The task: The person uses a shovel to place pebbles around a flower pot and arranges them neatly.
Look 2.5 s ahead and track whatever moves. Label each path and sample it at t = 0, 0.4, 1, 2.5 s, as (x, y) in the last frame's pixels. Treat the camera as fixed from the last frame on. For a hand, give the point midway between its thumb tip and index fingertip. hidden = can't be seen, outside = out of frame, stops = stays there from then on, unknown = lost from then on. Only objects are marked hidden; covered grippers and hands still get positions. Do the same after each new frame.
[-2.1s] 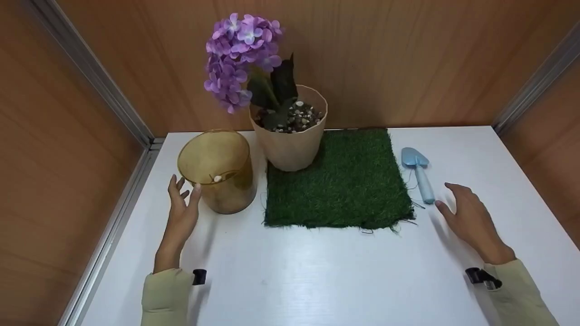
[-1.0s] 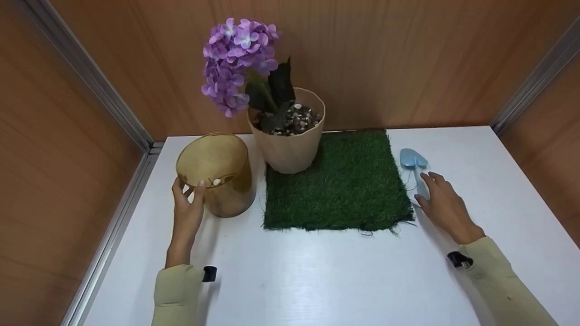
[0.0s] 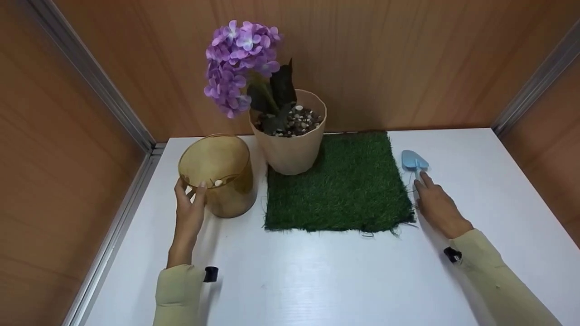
amber translucent plastic pot: (218, 176) (218, 176) (219, 175) (215, 189)
light blue toy shovel: (418, 170) (420, 171) (426, 173) (436, 170)
left hand: (189, 178) (188, 178) (188, 178) (179, 191)
right hand: (412, 189) (415, 189) (424, 189) (436, 187)

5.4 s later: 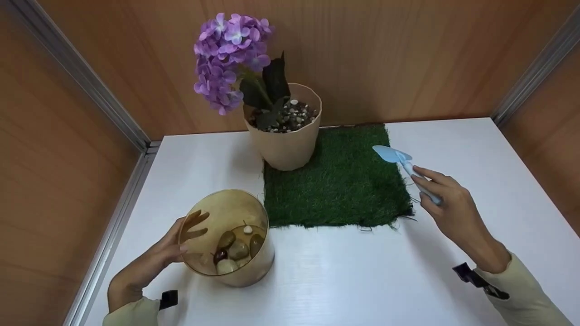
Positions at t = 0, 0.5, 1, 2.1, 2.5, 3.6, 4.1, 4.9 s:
amber translucent plastic pot: hidden (240, 244) (255, 247) (277, 244) (285, 243) (319, 241) (330, 240) (340, 239)
light blue toy shovel: (405, 165) (397, 168) (387, 174) (383, 189) (384, 189) (368, 207) (349, 221) (342, 242)
large pale cream pebble: hidden (237, 275) (250, 278) (265, 274) (271, 273) (299, 268) (307, 265) (319, 263)
small glossy dark red pebble: hidden (232, 260) (244, 262) (259, 259) (265, 258) (292, 253) (300, 250) (312, 248)
right hand: (413, 185) (406, 187) (403, 188) (404, 188) (407, 188) (389, 204) (358, 221) (336, 245)

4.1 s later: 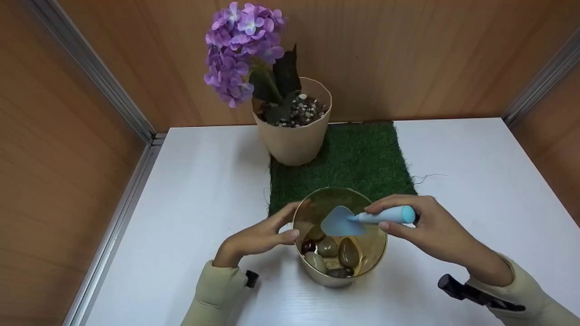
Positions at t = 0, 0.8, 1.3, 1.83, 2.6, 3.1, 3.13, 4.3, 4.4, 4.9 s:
amber translucent plastic pot: (339, 237) (349, 237) stops
light blue toy shovel: (361, 218) (352, 239) (349, 241) (351, 239) (352, 239) (351, 238) (352, 238) (353, 239) (353, 239) (350, 243)
large pale cream pebble: (315, 262) (328, 260) stops
left hand: (302, 217) (315, 216) stops
right hand: (370, 218) (347, 242) (341, 245) (344, 239) (345, 238) (344, 237) (343, 238) (346, 235) (348, 234) (341, 240)

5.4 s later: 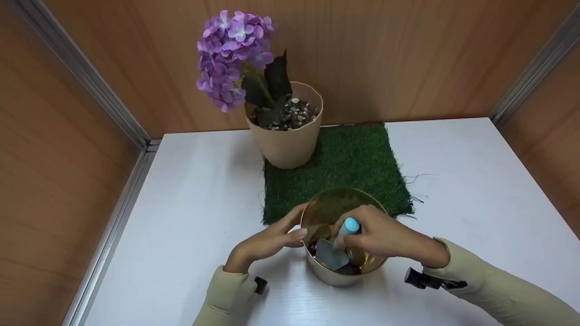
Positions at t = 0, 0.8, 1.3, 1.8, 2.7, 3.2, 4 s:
light blue toy shovel: (339, 244) (339, 242) (343, 243) (349, 239) (355, 234) stops
large pale cream pebble: hidden hidden (326, 265) (326, 263) (324, 258) (323, 254) (323, 250)
right hand: (332, 239) (333, 232) (338, 232) (349, 225) (367, 213) (370, 212) (374, 210)

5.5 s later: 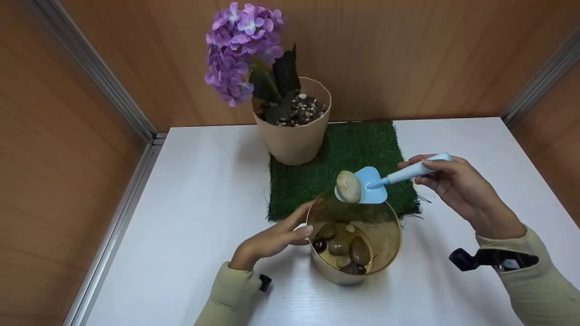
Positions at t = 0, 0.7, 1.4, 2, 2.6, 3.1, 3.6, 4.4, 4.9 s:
light blue toy shovel: (387, 180) (383, 151) (364, 152) (358, 149) (376, 143) (398, 150) (384, 189) (337, 233) (337, 236)
large pale cream pebble: (348, 187) (349, 150) (336, 149) stops
right hand: (412, 164) (406, 137) (377, 141) (367, 140) (384, 138) (423, 142) (410, 177) (331, 240) (331, 243)

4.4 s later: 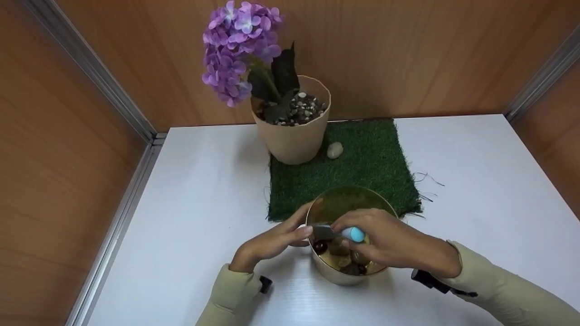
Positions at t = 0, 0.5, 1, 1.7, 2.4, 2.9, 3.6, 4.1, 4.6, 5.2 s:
light blue toy shovel: (337, 234) (337, 237) (342, 245) (349, 247) (351, 242) (348, 242) (344, 246) (357, 239) (366, 236) (370, 235)
small glossy dark red pebble: (320, 247) (320, 247) hidden hidden hidden hidden hidden (330, 265) (331, 263) (330, 260)
right hand: (331, 240) (331, 244) (335, 249) (343, 248) (344, 238) (338, 241) (339, 234) (357, 224) (375, 212) (383, 208)

